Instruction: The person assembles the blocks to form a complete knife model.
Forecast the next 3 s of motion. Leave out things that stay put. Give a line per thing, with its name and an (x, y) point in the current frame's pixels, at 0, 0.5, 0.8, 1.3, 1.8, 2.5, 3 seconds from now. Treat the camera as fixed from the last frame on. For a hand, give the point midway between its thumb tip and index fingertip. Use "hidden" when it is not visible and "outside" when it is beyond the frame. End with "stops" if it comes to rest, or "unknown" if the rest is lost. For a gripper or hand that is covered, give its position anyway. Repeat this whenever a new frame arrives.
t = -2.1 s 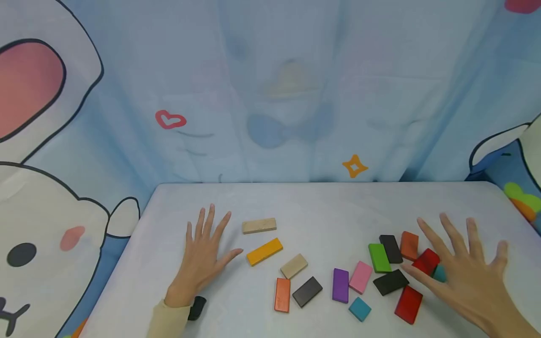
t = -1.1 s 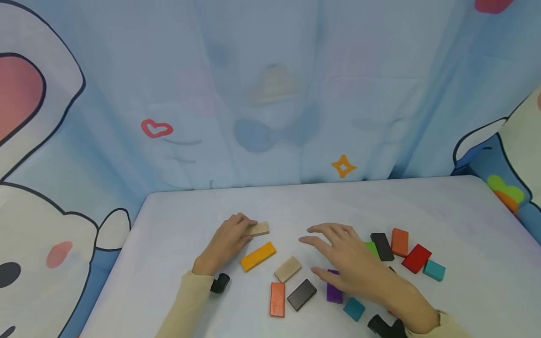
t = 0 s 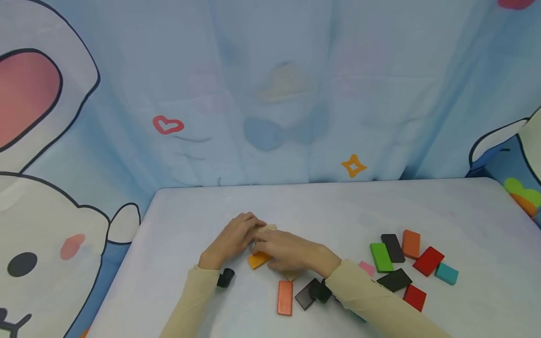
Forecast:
long yellow block: (260, 258) (262, 259) (270, 255) (302, 232) (296, 230) (291, 229) (291, 229)
right hand: (277, 255) (278, 254) (284, 251) (314, 232) (309, 230) (303, 229) (301, 229)

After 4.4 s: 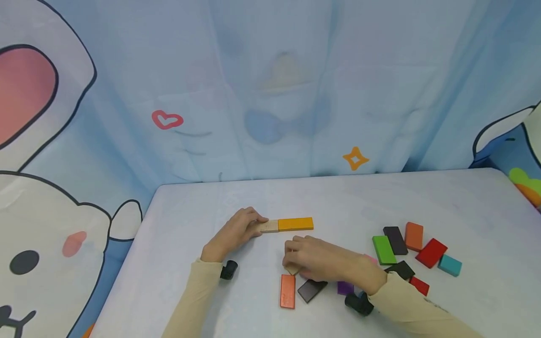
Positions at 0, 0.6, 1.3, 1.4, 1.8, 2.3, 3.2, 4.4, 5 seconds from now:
short plain wooden block: (293, 269) (294, 269) (298, 267) (303, 263) (330, 240) (332, 225) (323, 222) stops
right hand: (308, 267) (305, 267) (311, 264) (315, 261) (340, 239) (341, 224) (332, 222) (383, 235) (393, 250)

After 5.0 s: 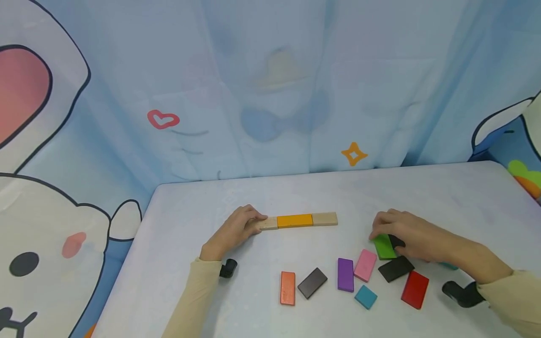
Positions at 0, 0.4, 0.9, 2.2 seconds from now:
green block: (384, 247) (382, 250) (375, 243) (348, 216)
right hand: (392, 246) (389, 251) (384, 246) (357, 218)

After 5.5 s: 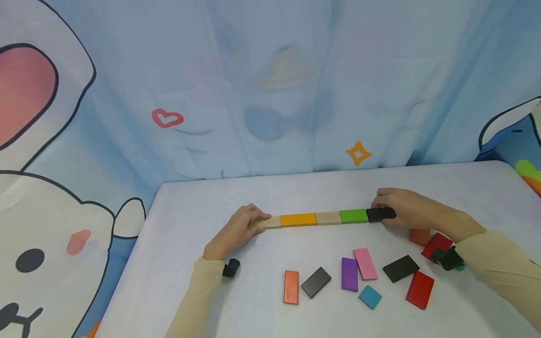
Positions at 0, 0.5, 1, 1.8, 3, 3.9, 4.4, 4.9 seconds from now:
dark brown block: (316, 282) (316, 282) (316, 282) (316, 282) (322, 266) (330, 227) stops
right hand: (388, 216) (385, 217) (385, 217) (333, 269) (332, 267) (339, 226) stops

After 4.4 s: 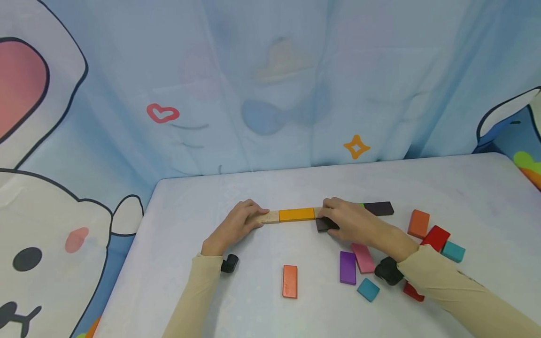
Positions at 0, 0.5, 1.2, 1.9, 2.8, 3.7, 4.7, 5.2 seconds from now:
orange block: (290, 282) (290, 282) (290, 282) hidden (298, 269) (301, 225) stops
right hand: (337, 224) (336, 223) (332, 227) (301, 290) (311, 266) (310, 225) (310, 226) (313, 221)

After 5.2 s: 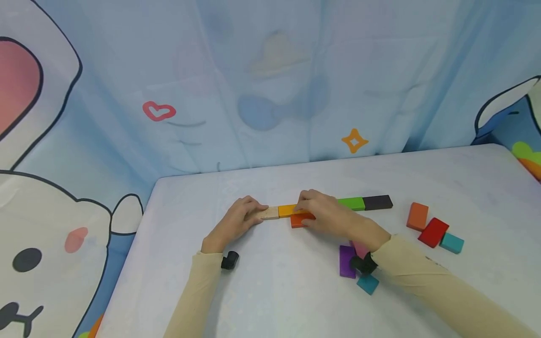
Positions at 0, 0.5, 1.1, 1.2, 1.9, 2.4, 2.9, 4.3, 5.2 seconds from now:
purple block: (347, 261) (347, 261) (347, 267) (347, 269) (340, 263) (332, 231) stops
right hand: (312, 216) (340, 218) (354, 267) (355, 267) (349, 263) (342, 233) (339, 230) (360, 234) (366, 246)

